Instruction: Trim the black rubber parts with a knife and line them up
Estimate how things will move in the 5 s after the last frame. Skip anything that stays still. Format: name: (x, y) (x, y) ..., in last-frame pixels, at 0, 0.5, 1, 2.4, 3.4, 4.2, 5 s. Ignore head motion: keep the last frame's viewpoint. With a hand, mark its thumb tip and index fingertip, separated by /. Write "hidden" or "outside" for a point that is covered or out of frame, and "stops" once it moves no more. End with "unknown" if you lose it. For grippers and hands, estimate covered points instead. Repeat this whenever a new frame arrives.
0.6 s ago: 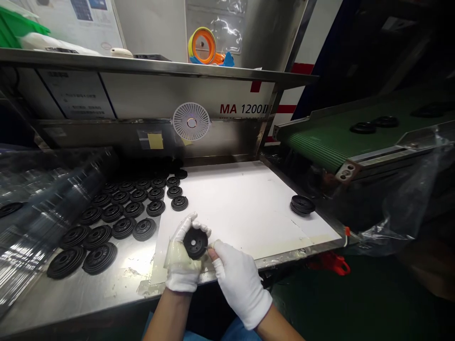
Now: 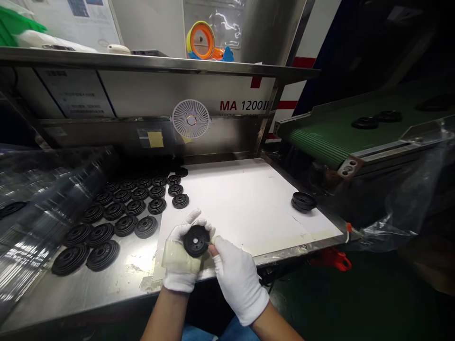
white utility knife: (210, 244) (208, 247) (208, 247) (203, 254) (201, 257) (203, 257) (199, 260)
left hand: (193, 223)/(198, 212) (190, 219)/(190, 215) (190, 222)/(190, 216) (191, 220)/(191, 215) (191, 224)/(189, 213) (189, 227)/(191, 217) (184, 227)/(184, 219)
right hand: (214, 247)/(215, 255) (211, 249)/(209, 253) (211, 251)/(211, 258) (208, 257)/(208, 266) (206, 259)/(206, 270) (210, 261)/(209, 270) (204, 262)/(204, 273)

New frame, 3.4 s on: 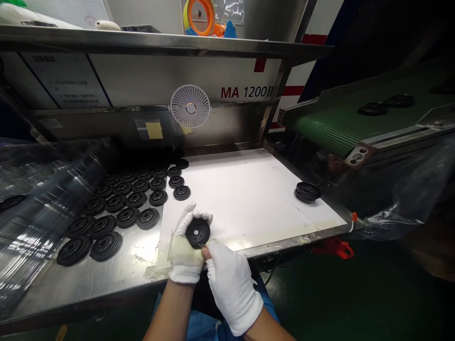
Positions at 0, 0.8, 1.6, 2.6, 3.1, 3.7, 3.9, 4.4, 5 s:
white utility knife: (204, 247) (207, 248) (202, 250) (240, 247) (255, 244) (279, 239) (282, 236) (269, 244) (267, 247)
round black rubber part: (198, 232) (196, 236) (192, 236) (192, 231) (193, 238) (206, 257) (207, 259) (205, 266) (207, 268)
left hand: (193, 216)/(191, 205) (192, 218)/(193, 209) (186, 219)/(186, 210) (182, 219)/(185, 204) (185, 225)/(192, 216) (202, 241)/(212, 227) (200, 235)/(222, 236) (201, 234)/(225, 266) (198, 235)/(231, 280)
right hand: (209, 250)/(209, 260) (213, 251)/(213, 261) (207, 253)/(207, 263) (244, 246)/(223, 250) unknown

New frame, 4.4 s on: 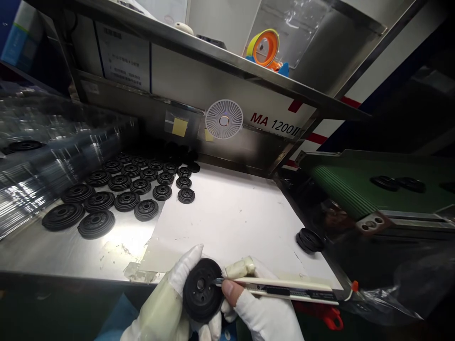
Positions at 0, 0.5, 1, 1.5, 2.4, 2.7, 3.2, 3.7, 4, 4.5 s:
white utility knife: (279, 288) (274, 291) (270, 289) (268, 290) (271, 278) (264, 286) (266, 291) (260, 278) (283, 287) (339, 229)
round black rubber part: (203, 288) (202, 291) (201, 291) (200, 289) (204, 276) (203, 277) (203, 279) (208, 290) (188, 256) (170, 208)
left hand: (205, 249)/(226, 296) (200, 249)/(226, 314) (200, 249)/(226, 313) (197, 250)/(224, 310) (206, 258)/(218, 253) (213, 279)/(213, 262) (210, 277)/(214, 266) (229, 303)/(240, 296) (192, 257)/(197, 237) (173, 223)/(189, 217)
right hand: (228, 278)/(223, 280) (224, 279)/(223, 284) (223, 277)/(221, 285) (223, 276)/(215, 284) (237, 269)/(234, 269) (231, 273)/(230, 274) (230, 280)/(235, 281) (231, 284)/(236, 291) (245, 296)/(241, 301) (324, 236)/(341, 217)

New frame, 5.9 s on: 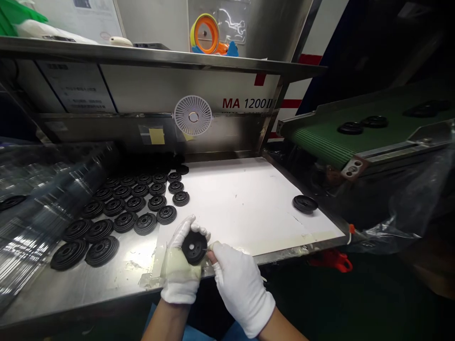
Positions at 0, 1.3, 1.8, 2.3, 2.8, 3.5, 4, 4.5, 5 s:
white utility knife: (208, 249) (207, 248) (207, 247) (207, 250) (208, 252) (200, 258) (200, 262) (202, 261) (213, 253)
left hand: (193, 226)/(191, 218) (188, 226)/(189, 215) (188, 225)/(191, 215) (187, 228)/(192, 217) (187, 228)/(193, 216) (188, 223)/(188, 216) (190, 224)/(189, 218) (188, 228)/(190, 222) (183, 225)/(183, 218)
right hand: (215, 253)/(213, 260) (212, 252)/(211, 259) (212, 253)/(211, 260) (213, 255)/(211, 262) (213, 256)/(211, 265) (207, 262)/(207, 271) (207, 266)/(207, 277) (208, 266)/(206, 274) (216, 256)/(215, 274)

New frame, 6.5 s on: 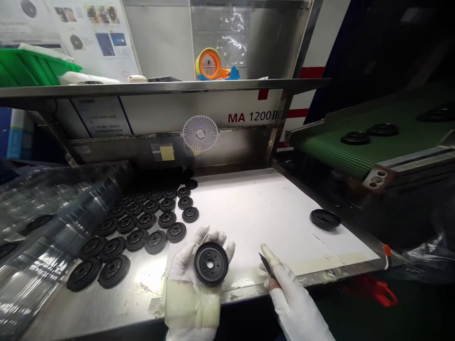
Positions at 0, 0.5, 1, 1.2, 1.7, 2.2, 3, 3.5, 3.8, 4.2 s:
white utility knife: (269, 269) (232, 290) (243, 302) (248, 297) (285, 307) (285, 283) (275, 292) (271, 287) stops
round black rubber part: (211, 263) (209, 274) (215, 279) (218, 276) (228, 272) (218, 278) (213, 282) stops
left hand: (197, 243)/(202, 228) (202, 245)/(202, 236) (208, 252)/(209, 232) (209, 256)/(216, 235) (219, 256)/(220, 248) (210, 250)/(216, 244) (207, 260)/(211, 253) (208, 261)/(214, 252) stops
right hand: (270, 279)/(264, 249) (244, 312)/(228, 301) (238, 297)/(242, 263) (233, 281)/(245, 256) (257, 268)/(261, 268) (242, 267)/(241, 261) (229, 277)/(232, 280) stops

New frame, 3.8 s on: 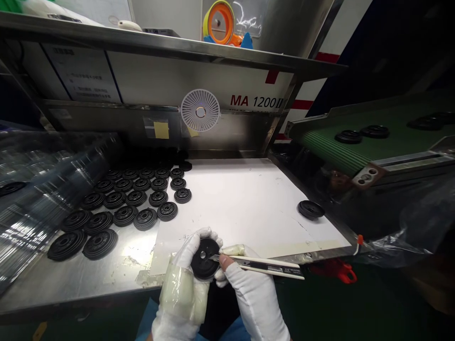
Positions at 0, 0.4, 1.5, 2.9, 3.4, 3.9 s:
white utility knife: (260, 265) (259, 264) (260, 259) (362, 181) (364, 123) (224, 221)
round black rubber part: (348, 136) (348, 136) (348, 136) (348, 136) (365, 131) (212, 234)
left hand: (202, 240)/(209, 233) (202, 241)/(208, 232) (209, 251)/(206, 243) unknown
right hand: (222, 252)/(223, 258) (222, 251)/(221, 257) (235, 251)/(235, 251) (377, 167)/(357, 151) (358, 122)/(360, 121) (223, 227)/(217, 231)

